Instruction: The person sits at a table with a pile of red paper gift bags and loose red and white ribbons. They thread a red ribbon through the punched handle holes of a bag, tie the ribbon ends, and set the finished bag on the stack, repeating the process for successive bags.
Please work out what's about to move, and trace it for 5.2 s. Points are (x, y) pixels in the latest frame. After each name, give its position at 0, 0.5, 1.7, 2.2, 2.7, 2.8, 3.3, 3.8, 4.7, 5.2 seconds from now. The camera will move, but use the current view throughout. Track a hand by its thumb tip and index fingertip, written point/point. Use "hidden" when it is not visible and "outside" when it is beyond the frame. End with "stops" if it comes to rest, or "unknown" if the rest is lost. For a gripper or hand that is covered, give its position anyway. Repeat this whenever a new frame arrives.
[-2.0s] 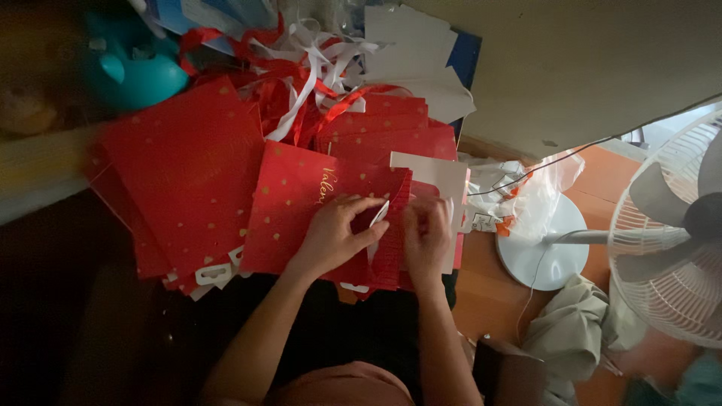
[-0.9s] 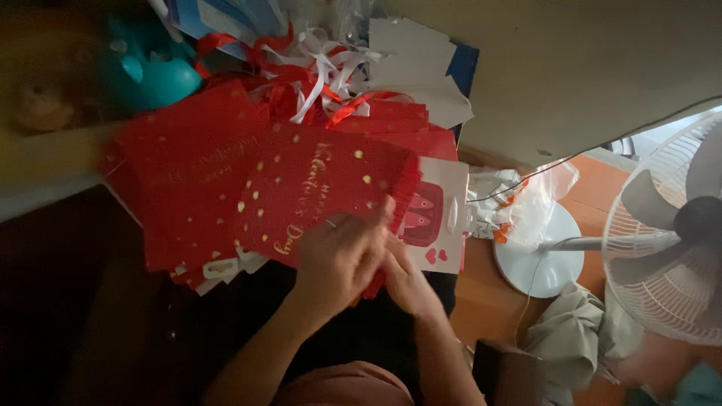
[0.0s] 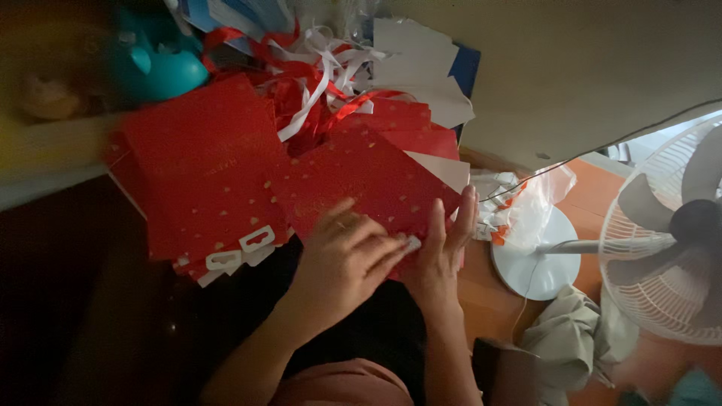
red Valentine gift bag with gold hearts: (361, 197) (421, 154) (388, 155) (387, 156) (365, 186) (365, 186) (365, 186) (365, 186) (355, 193) (352, 193)
red satin ribbon: hidden hidden (297, 132) (332, 143) (370, 185) (376, 188) (387, 201) (434, 235) (432, 253) (448, 236)
left hand: (402, 257)/(405, 242) (349, 254)/(354, 245) (306, 149)/(307, 136) (331, 136)/(328, 141) (364, 176)/(358, 178) (371, 187)/(367, 187) (360, 189)/(361, 186) (362, 206)/(372, 204) (425, 233)/(410, 178) (422, 229)/(406, 185)
right hand: (400, 224)/(436, 197) (457, 226)/(456, 220) (381, 221)/(397, 194) (381, 203)/(384, 196) (385, 224)/(379, 228) (393, 218)/(384, 230) (447, 230)/(441, 222) (537, 240)/(533, 247) (457, 215)/(461, 196) (434, 216)/(436, 211)

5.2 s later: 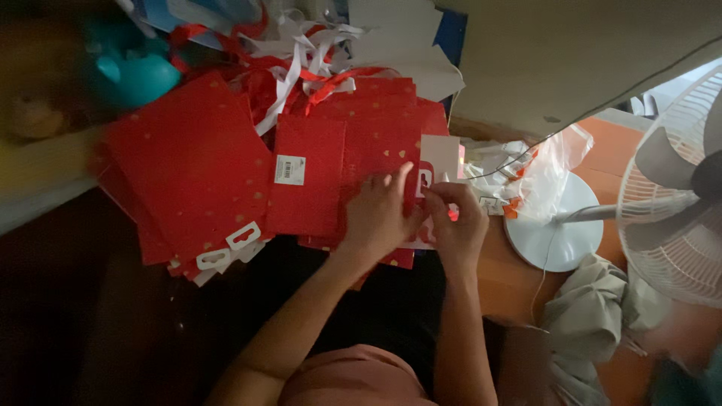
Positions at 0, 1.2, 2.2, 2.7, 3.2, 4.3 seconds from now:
red satin ribbon: (449, 214) (392, 214) (376, 208) (360, 188) stops
left hand: (423, 210)/(402, 166) (382, 217)/(383, 212) (387, 210)/(385, 208) (385, 213)/(384, 201) (362, 189)/(365, 194) (348, 183)/(354, 185)
right hand: (432, 195)/(435, 189) (398, 219)/(400, 210) (404, 220)/(404, 210) stops

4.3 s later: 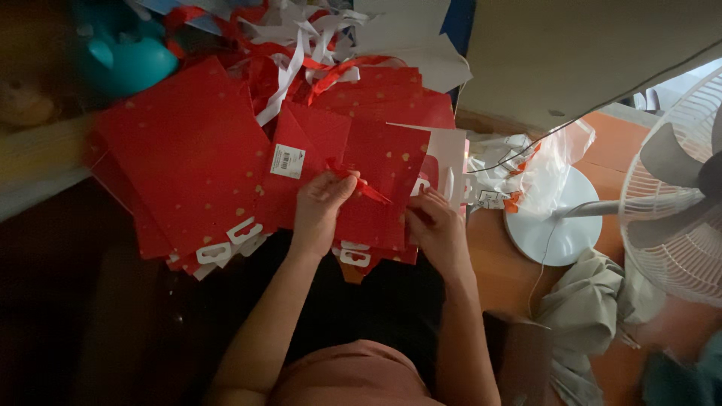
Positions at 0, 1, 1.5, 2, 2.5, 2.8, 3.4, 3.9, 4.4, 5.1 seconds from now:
red Valentine gift bag with gold hearts: (341, 176) (341, 176) (344, 177) (348, 175) (341, 174) (337, 177) (322, 195) stops
red satin ribbon: (363, 186) (359, 191) (345, 195) (327, 195) (390, 186) (396, 189) (384, 186) (399, 206) (344, 160) (357, 178)
left hand: (350, 176)/(356, 178) (320, 166)/(330, 166) (270, 156)/(283, 156) (216, 149)/(234, 148) (397, 169)/(398, 170) (396, 181)/(393, 186) (387, 180)/(380, 191) (393, 205)/(397, 218) (324, 153)/(340, 148) (337, 158)/(346, 158)
right hand: (409, 213)/(408, 202) (409, 206)/(415, 202) (402, 215)/(404, 205) (411, 211)/(414, 196) (411, 193)/(420, 160) (407, 197)/(413, 162) (409, 199)/(400, 179) (407, 188)/(400, 180) (408, 192)/(403, 188) (412, 186)/(425, 156)

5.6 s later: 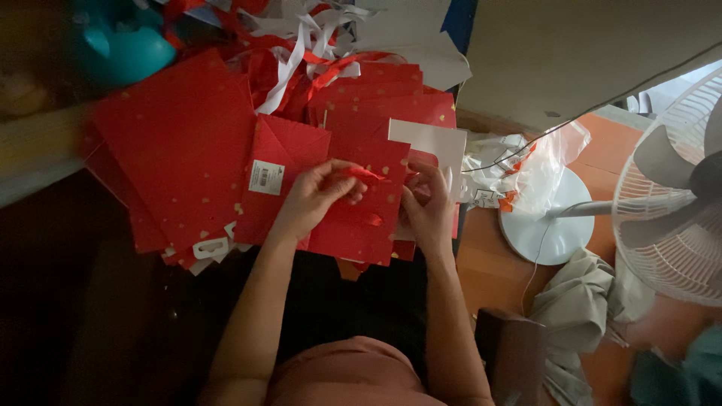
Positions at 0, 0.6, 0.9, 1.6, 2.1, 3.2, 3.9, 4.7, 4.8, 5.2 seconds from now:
red Valentine gift bag with gold hearts: (323, 189) (324, 188) (324, 189) (323, 189) (323, 188) (323, 188) (336, 198) (360, 172) stops
red satin ribbon: (359, 174) (355, 190) (370, 188) (370, 182) (378, 188) (433, 182) (392, 215) (434, 171) stops
left hand: (355, 178)/(361, 171) (326, 162)/(354, 155) (340, 169)/(363, 167) (352, 170)/(372, 188) (368, 179)/(386, 186) (400, 216)/(386, 169) (378, 234)/(388, 194) (394, 194)/(400, 170) (361, 194)/(368, 173) (279, 227)/(248, 180)
right hand: (401, 186)/(410, 164) (410, 192)/(409, 186) (426, 181)/(420, 181) (410, 189)/(409, 183) (410, 188)/(410, 178) (471, 186)/(467, 183) (369, 221)/(367, 202) (426, 192)/(424, 176) (395, 196)/(399, 168) (375, 216)/(374, 182)

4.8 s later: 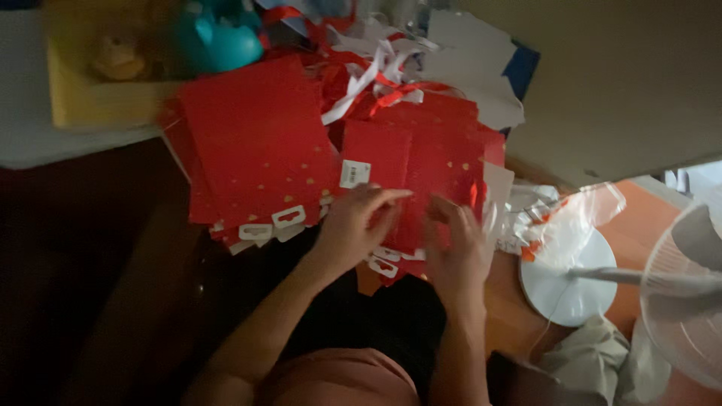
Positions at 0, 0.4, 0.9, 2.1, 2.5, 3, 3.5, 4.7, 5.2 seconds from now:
red Valentine gift bag with gold hearts: (257, 140) (249, 138) (236, 139) (369, 170) (380, 180) (386, 181) stops
red satin ribbon: hidden hidden hidden (462, 150) (470, 152) (466, 184) (461, 189) (394, 204) (381, 193)
left hand: (395, 212)/(406, 193) (309, 227)/(291, 176) (286, 176)/(279, 195) (403, 199)/(394, 199) (412, 207)/(405, 207) (415, 225)/(405, 223) (405, 227)/(405, 223) (417, 227)/(415, 217) (380, 182)/(382, 172)
right hand: (428, 220)/(438, 194) (402, 235)/(408, 203) (432, 245)/(431, 231) (463, 194)/(467, 174) (431, 228)/(436, 216) (419, 236)/(426, 228) (423, 239)/(426, 228) (430, 244)/(431, 226) (434, 234)/(432, 231)

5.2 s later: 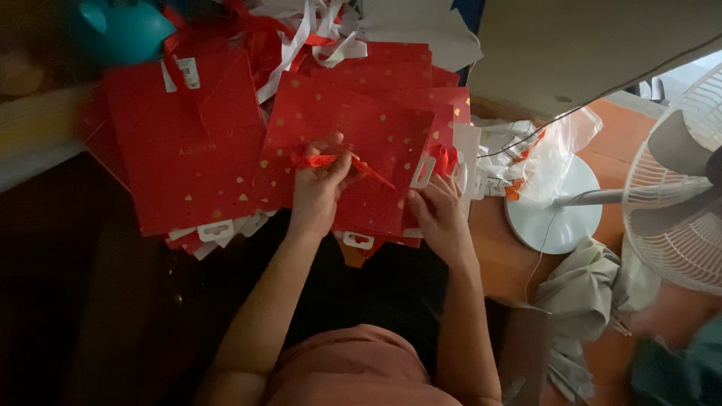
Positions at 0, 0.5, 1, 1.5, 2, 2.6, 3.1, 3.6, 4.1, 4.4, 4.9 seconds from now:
red Valentine gift bag with gold hearts: (344, 152) (350, 154) (354, 152) (354, 161) (341, 169) (335, 178) stops
red satin ribbon: (350, 162) (356, 168) (319, 163) (369, 143) (396, 169) (385, 181) (376, 184) (383, 167) (377, 178) stops
left hand: (346, 152)/(347, 140) (320, 143)/(332, 139) (193, 115)/(204, 103) (366, 146)/(375, 155) (397, 159)/(388, 173) (385, 165)/(380, 175) (388, 162)/(386, 154) (381, 160)/(380, 150) (383, 168)/(379, 157) stops
right hand: (412, 194)/(410, 191) (419, 185)/(421, 172) (429, 186)/(431, 170) (424, 193)/(431, 161) (419, 198)/(423, 155) (412, 218)/(403, 175) (409, 167)/(409, 156) (419, 175)/(419, 146) (430, 175)/(426, 153) (434, 161)/(430, 160) (426, 171)/(423, 159)

